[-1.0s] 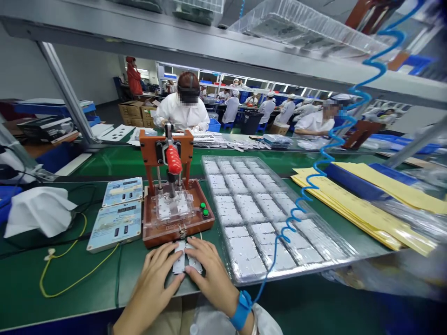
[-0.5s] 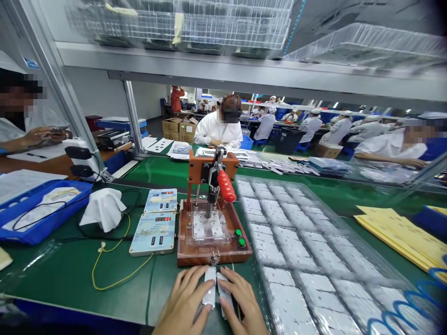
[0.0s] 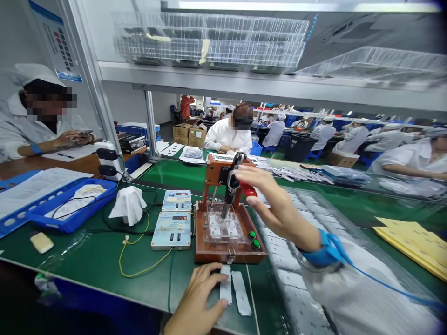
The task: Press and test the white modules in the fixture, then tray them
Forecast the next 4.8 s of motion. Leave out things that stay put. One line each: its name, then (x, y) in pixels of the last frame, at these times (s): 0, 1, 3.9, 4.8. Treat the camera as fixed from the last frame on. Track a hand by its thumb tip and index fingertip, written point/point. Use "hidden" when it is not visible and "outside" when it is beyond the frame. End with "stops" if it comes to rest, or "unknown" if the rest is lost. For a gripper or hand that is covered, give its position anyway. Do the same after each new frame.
red-handled press lever: (247, 186) (237, 137) stops
flat white module: (226, 284) (225, 283) (225, 283) (222, 294)
left hand: (222, 303)/(230, 282) (209, 273)/(215, 268) (209, 275)/(208, 272) (225, 317)/(232, 290)
right hand: (253, 201)/(242, 177) (257, 197)/(252, 201) (387, 304)/(369, 290) (250, 334)/(238, 295)

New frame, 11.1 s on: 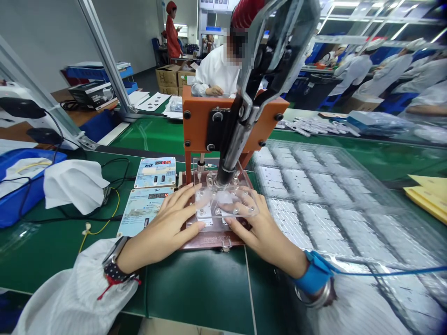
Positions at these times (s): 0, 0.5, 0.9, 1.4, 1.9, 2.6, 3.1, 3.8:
red-handled press lever: (246, 11) (246, 11) (246, 11) (246, 11) (246, 11) (246, 11) outside hidden
left hand: (203, 223)/(211, 197) (204, 222)/(214, 199) (203, 223)/(211, 201) (211, 234)/(223, 218) (222, 245)/(227, 219) (217, 247)/(226, 223) (156, 212)/(161, 190) (161, 225)/(165, 185)
right hand: (227, 217)/(220, 209) (225, 218)/(220, 209) (233, 213)/(219, 208) (238, 209)/(219, 205) (239, 211)/(218, 204) (243, 209)/(227, 202) outside/(224, 8) unknown

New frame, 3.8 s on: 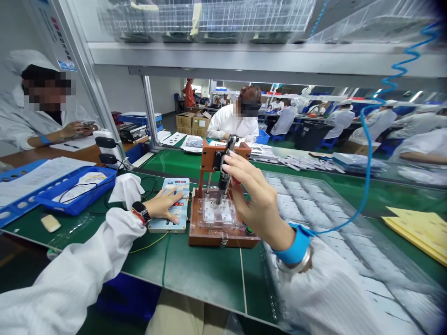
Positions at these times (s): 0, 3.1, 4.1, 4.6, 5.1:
flat white module: hidden hidden outside (117, 298) (182, 293)
flat white module: hidden hidden hidden (140, 282) (200, 284)

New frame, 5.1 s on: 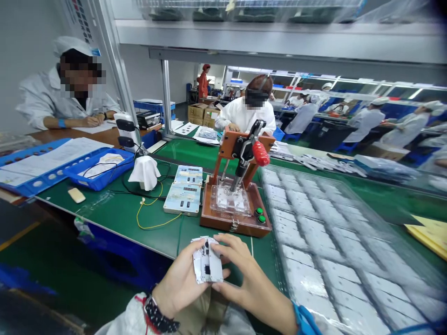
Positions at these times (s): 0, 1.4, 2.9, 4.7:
flat white module: (239, 201) (239, 201) (239, 201) (438, 277)
flat white module: (202, 265) (217, 256) (221, 257) (221, 257)
flat white module: (215, 262) (241, 259) (240, 264) (240, 264)
left hand: (205, 239)/(215, 241) (217, 250)/(221, 237) (209, 233)/(209, 226) unknown
right hand: (216, 282)/(209, 249) (235, 258)/(249, 239) (272, 117)/(269, 116) (413, 263)/(422, 254)

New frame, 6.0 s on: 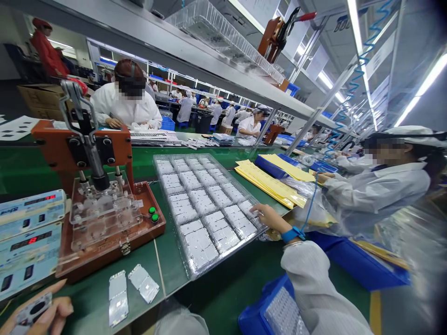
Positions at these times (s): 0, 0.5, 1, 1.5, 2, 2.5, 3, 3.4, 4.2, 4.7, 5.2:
red-handled press lever: (78, 87) (78, 87) (78, 87) (78, 87) (78, 87) (78, 87) (78, 87) (78, 87) (77, 93) (94, 162) (94, 162)
flat white module: (118, 298) (118, 295) (103, 272) (97, 227) (94, 227) (90, 225) stops
flat white module: (144, 283) (144, 283) (143, 281) (143, 275) (122, 216) (120, 217) stops
white module with black patches: hidden (97, 314) (77, 298) (58, 288) (36, 276) (14, 264) outside outside outside hidden hidden
right hand: (262, 215)/(250, 212) (160, 306)/(142, 285) (151, 301)/(137, 278) (150, 306)/(134, 277) (117, 227)/(110, 217) (117, 228)/(110, 206) (116, 225)/(115, 218) (128, 206)/(127, 206) (31, 96)/outside (129, 192)/(99, 173) (192, 190)/(188, 184)

